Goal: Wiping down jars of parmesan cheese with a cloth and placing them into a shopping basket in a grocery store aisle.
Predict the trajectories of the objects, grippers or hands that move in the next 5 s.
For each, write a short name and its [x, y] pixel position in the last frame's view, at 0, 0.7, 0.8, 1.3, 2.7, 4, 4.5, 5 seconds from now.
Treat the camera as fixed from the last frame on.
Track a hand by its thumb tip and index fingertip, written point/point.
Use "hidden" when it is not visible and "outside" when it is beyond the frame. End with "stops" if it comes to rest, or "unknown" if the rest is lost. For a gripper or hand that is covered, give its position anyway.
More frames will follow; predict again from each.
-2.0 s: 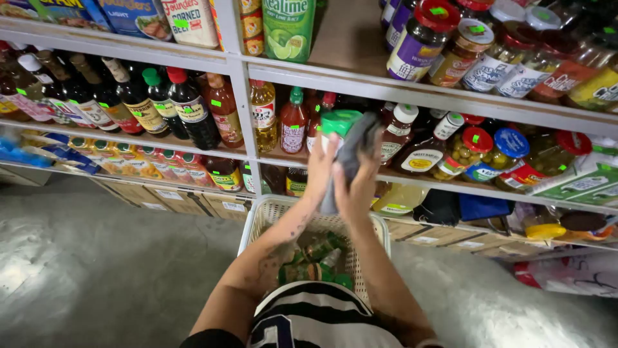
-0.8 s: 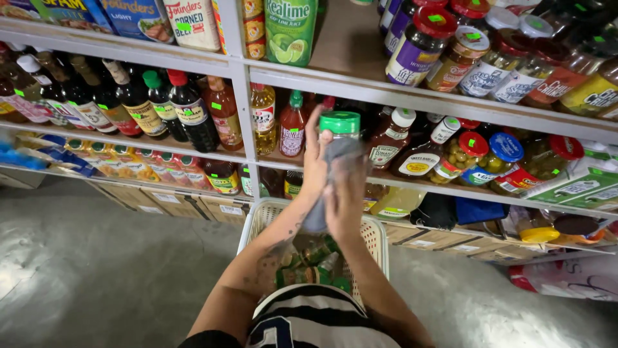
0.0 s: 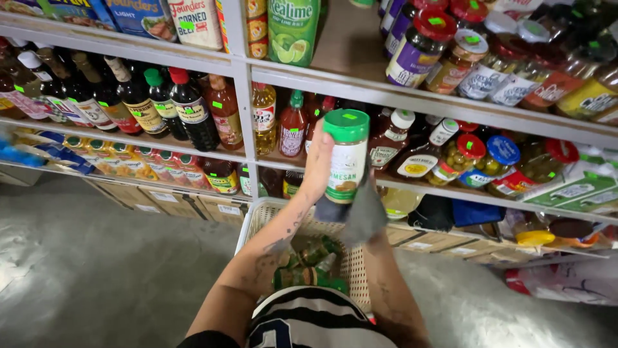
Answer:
parmesan jar with green lid: [345, 158] [336, 141] [340, 163] [338, 162] [350, 150] [343, 149] [341, 149] [342, 144]
gray cloth: [361, 211] [340, 156] [369, 137] [363, 140] [340, 201] [349, 196] [358, 168] [352, 190]
left hand: [329, 133]/[335, 116] [327, 143]/[332, 141] [326, 143]/[331, 136] [320, 140]/[338, 142] [332, 134]/[332, 122] [331, 146]/[331, 131] [331, 143]/[332, 135] [329, 139]/[326, 127]
right hand: [372, 166]/[358, 148] [347, 169]/[361, 147] [367, 147]/[367, 132] [353, 155]/[360, 134] [369, 163]/[352, 153] [378, 153]/[368, 138] [371, 139]/[367, 123] [371, 152]/[357, 140]

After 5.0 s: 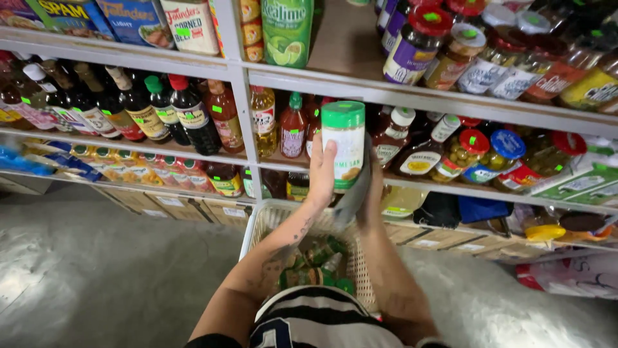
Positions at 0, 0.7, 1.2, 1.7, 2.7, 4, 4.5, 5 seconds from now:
parmesan jar with green lid: [344, 147] [336, 143] [337, 151] [387, 28] outside outside outside outside
gray cloth: [354, 193] [348, 154] [348, 171] [359, 140] [345, 81] [351, 65] [349, 69] [350, 80]
left hand: [330, 142]/[327, 130] [335, 150]/[338, 145] [331, 156]/[331, 139] [379, 67]/[352, 0] [371, 1]/outside outside outside outside/[362, 16]
right hand: [372, 155]/[359, 142] [345, 159]/[349, 135] [361, 155]/[360, 134] [353, 92]/[396, 54] [349, 26]/[369, 10] [346, 23]/outside [345, 21]/outside [346, 30]/[370, 19]

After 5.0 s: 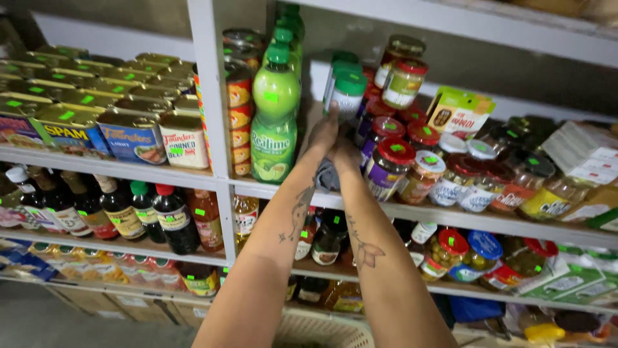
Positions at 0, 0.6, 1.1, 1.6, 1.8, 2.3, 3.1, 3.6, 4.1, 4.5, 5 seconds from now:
parmesan jar with green lid: [346, 97] hidden hidden hidden hidden hidden hidden [320, 140] stops
parmesan jar with green lid: hidden [317, 346] [317, 346] [324, 337] [327, 334] [334, 326] [319, 273] [301, 277] [312, 273] [302, 257] [295, 270]
gray cloth: [327, 175] [349, 327] outside outside outside outside [343, 265] [311, 259] [335, 248] [328, 280] [328, 252]
left hand: [333, 105]/[333, 123] [342, 293]/[345, 257] outside outside outside/[312, 346] outside [327, 294]/[309, 247] [285, 234]/[307, 238] [305, 227]/[320, 242] [313, 238]/[302, 222] [293, 238]/[306, 237]
right hand: [321, 136]/[340, 127] [332, 308]/[329, 271] outside outside outside outside [334, 243]/[332, 242] [304, 278]/[310, 243] [327, 251]/[330, 220] [335, 257]/[336, 241] [325, 263]/[329, 248]

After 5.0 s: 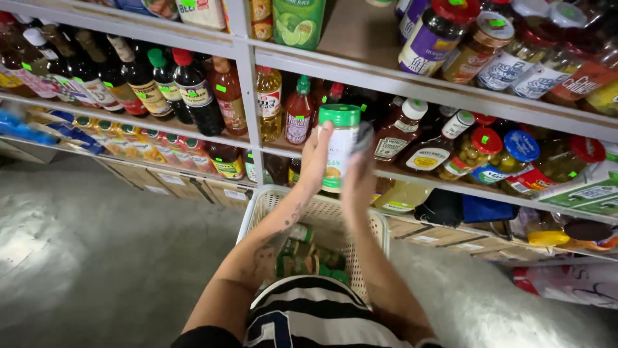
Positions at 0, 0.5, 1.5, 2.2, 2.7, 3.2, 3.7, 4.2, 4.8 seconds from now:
parmesan jar with green lid: [337, 148] [336, 148] [346, 152] [341, 143] [337, 153] [346, 153] [330, 141] [335, 134] [342, 154]
gray cloth: [362, 143] [354, 151] [366, 158] [356, 170] [361, 157] [358, 188] [365, 167] [369, 166] [368, 131]
left hand: [327, 126]/[340, 127] [323, 128]/[338, 138] [336, 131]/[345, 125] [338, 130]/[329, 117] [327, 126]/[338, 121] [327, 122]/[328, 118] [312, 127]/[333, 120] [303, 120]/[330, 117] [330, 137]/[340, 131]
right hand: [358, 153]/[363, 141] [345, 161]/[352, 141] [374, 150]/[364, 139] [368, 157]/[363, 141] [363, 160]/[362, 144] [375, 157]/[355, 148] [379, 151]/[360, 135] [379, 171]/[384, 153] [369, 129]/[371, 110]

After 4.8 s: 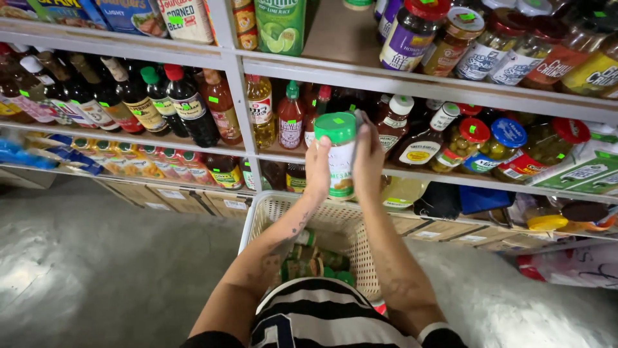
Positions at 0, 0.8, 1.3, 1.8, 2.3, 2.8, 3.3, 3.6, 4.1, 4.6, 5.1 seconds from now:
parmesan jar with green lid: [337, 155] [338, 152] [339, 154] [335, 137] [332, 136] [344, 140] [329, 110] [382, 46] outside outside outside
gray cloth: [360, 130] [366, 133] [359, 149] [343, 141] [333, 170] [350, 183] [352, 171] [369, 127] [369, 58] [368, 67] [361, 69]
left hand: [324, 139]/[334, 133] [356, 167]/[340, 137] [333, 133]/[335, 129] [329, 126]/[331, 129] [329, 129]/[327, 123] [337, 124]/[331, 109] [334, 106]/[321, 85] [381, 90]/[361, 12] [382, 20]/outside [369, 11]/outside outside
right hand: [360, 128]/[362, 110] [367, 124]/[364, 119] [364, 136]/[368, 120] [330, 154]/[346, 126] [320, 168]/[352, 140] [374, 149]/[356, 136] [356, 145]/[365, 123] [356, 99]/[403, 61] [372, 43]/[383, 37] [355, 53]/[370, 20] [353, 48]/[374, 14]

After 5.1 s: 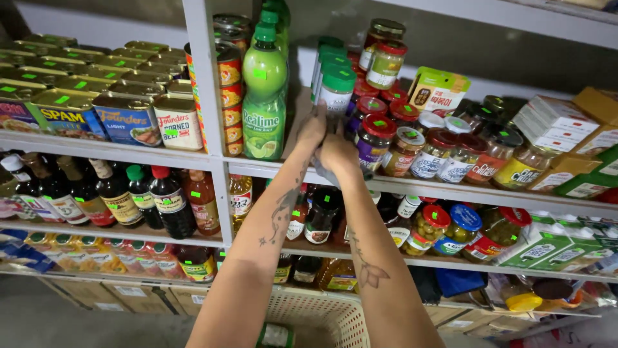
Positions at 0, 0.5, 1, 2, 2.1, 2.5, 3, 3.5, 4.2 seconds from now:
parmesan jar with green lid: [335, 94] [338, 96] hidden hidden hidden hidden hidden [304, 125] [304, 125]
parmesan jar with green lid: outside outside outside outside outside outside [276, 266] [284, 234] [291, 251]
gray cloth: [325, 166] [327, 169] [329, 266] outside outside outside [323, 282] [285, 263] [323, 242]
green glass jar with gold lid: outside outside outside outside outside [279, 343] hidden hidden hidden
left hand: [323, 102]/[320, 107] [318, 101]/[316, 110] [319, 222]/[312, 212] outside outside outside [267, 261]/[279, 258] [281, 244]/[282, 229] [304, 263]/[291, 238]
right hand: [317, 151]/[331, 126] [317, 148]/[326, 137] [337, 228]/[339, 223] outside outside outside [341, 272]/[335, 265] [264, 285]/[280, 249] [325, 236]/[318, 226]

